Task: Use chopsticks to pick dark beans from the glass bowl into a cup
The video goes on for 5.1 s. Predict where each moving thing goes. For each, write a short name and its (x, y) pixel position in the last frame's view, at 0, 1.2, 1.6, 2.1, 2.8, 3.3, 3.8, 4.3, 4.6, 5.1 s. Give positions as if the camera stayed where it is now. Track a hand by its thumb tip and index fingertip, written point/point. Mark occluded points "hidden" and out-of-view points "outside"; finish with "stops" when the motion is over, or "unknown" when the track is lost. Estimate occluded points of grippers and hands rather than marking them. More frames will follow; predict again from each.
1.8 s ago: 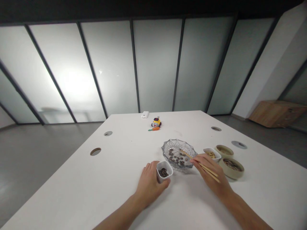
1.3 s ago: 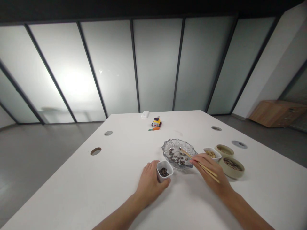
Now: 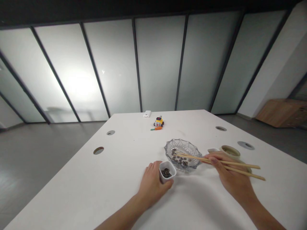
pair of wooden chopsticks: (218, 164) (201, 168) (203, 167) (201, 166) (202, 167) (203, 166) (204, 166) (218, 166) (220, 164) (215, 166)
right hand: (210, 156)/(204, 159) (193, 164)/(191, 166) (196, 163)/(192, 164) (194, 163)/(192, 164) (194, 164)/(191, 164) (196, 162)/(193, 164) (197, 162)/(193, 163) (214, 156)/(206, 163) (212, 156)/(209, 162) (207, 159)/(203, 162)

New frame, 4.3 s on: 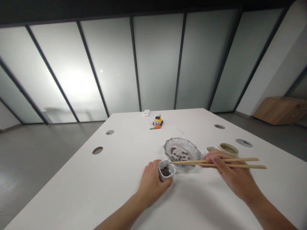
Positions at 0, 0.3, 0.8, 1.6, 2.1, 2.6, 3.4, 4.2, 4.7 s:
pair of wooden chopsticks: (217, 164) (219, 162) (214, 163) (209, 164) (206, 166) (208, 166) (202, 168) (200, 165) (202, 167)
right hand: (212, 154)/(205, 160) (211, 154)/(208, 159) (206, 157)/(202, 160) (202, 159)/(198, 162) (196, 162)/(196, 164) (198, 162)/(196, 164) (192, 164)/(191, 167) (193, 162)/(191, 164) (193, 163)/(191, 164)

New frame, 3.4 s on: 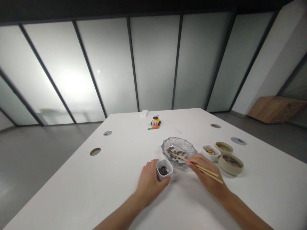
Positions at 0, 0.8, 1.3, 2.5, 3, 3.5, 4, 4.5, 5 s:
pair of wooden chopsticks: (197, 166) (196, 164) (197, 166) (195, 159) (196, 159) (195, 161) (195, 162) (196, 162) (201, 160)
right hand: (188, 163)/(187, 165) (189, 160)/(188, 163) (189, 161)/(188, 163) (189, 156)/(186, 157) (189, 157)/(187, 157) (188, 158)/(186, 160) (188, 158)/(187, 161) (189, 158)/(187, 161) (195, 157)/(194, 159)

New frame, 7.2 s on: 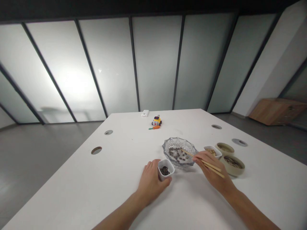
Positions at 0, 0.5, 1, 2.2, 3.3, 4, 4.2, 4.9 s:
pair of wooden chopsticks: (203, 163) (202, 163) (203, 163) (203, 163) (198, 161) (196, 160) (197, 161) (203, 160)

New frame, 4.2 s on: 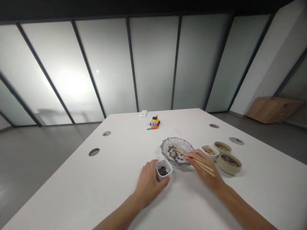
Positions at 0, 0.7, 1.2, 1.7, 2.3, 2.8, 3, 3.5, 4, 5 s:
small white square cup: (164, 171) (164, 170) (164, 170) (164, 171) (164, 170) (164, 171) (164, 170) (164, 170) (164, 170) (156, 163)
pair of wooden chopsticks: (193, 160) (199, 160) (199, 159) (194, 160) (195, 159) (198, 159) (194, 161) (189, 164) (202, 155) (208, 165)
left hand: (165, 178)/(161, 168) (165, 178)/(162, 168) (165, 179)/(162, 169) (165, 179)/(162, 170) (165, 179)/(162, 170) (165, 179)/(162, 169) (165, 179)/(162, 170) (166, 179)/(163, 170) (166, 179)/(162, 170) (159, 169)/(155, 161)
right hand: (186, 158)/(185, 160) (192, 157)/(190, 159) (192, 156)/(189, 156) (187, 156)/(185, 159) (189, 155)/(185, 158) (191, 155)/(188, 157) (186, 157)/(183, 159) (182, 161)/(179, 163) (196, 149)/(192, 153) (199, 158)/(197, 167)

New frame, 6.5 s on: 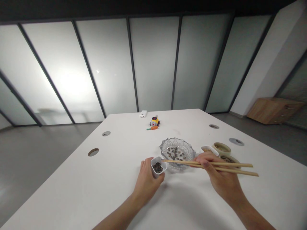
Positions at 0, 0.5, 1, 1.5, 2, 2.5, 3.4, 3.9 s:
pair of wooden chopsticks: (209, 165) (200, 167) (198, 167) (196, 171) (196, 170) (194, 172) (193, 169) (193, 169)
right hand: (202, 158)/(196, 163) (189, 161)/(188, 165) (188, 164)/(185, 165) (185, 166)/(183, 170) (185, 166)/(183, 169) (183, 168)/(180, 172) (185, 165)/(182, 168) (184, 165)/(181, 168)

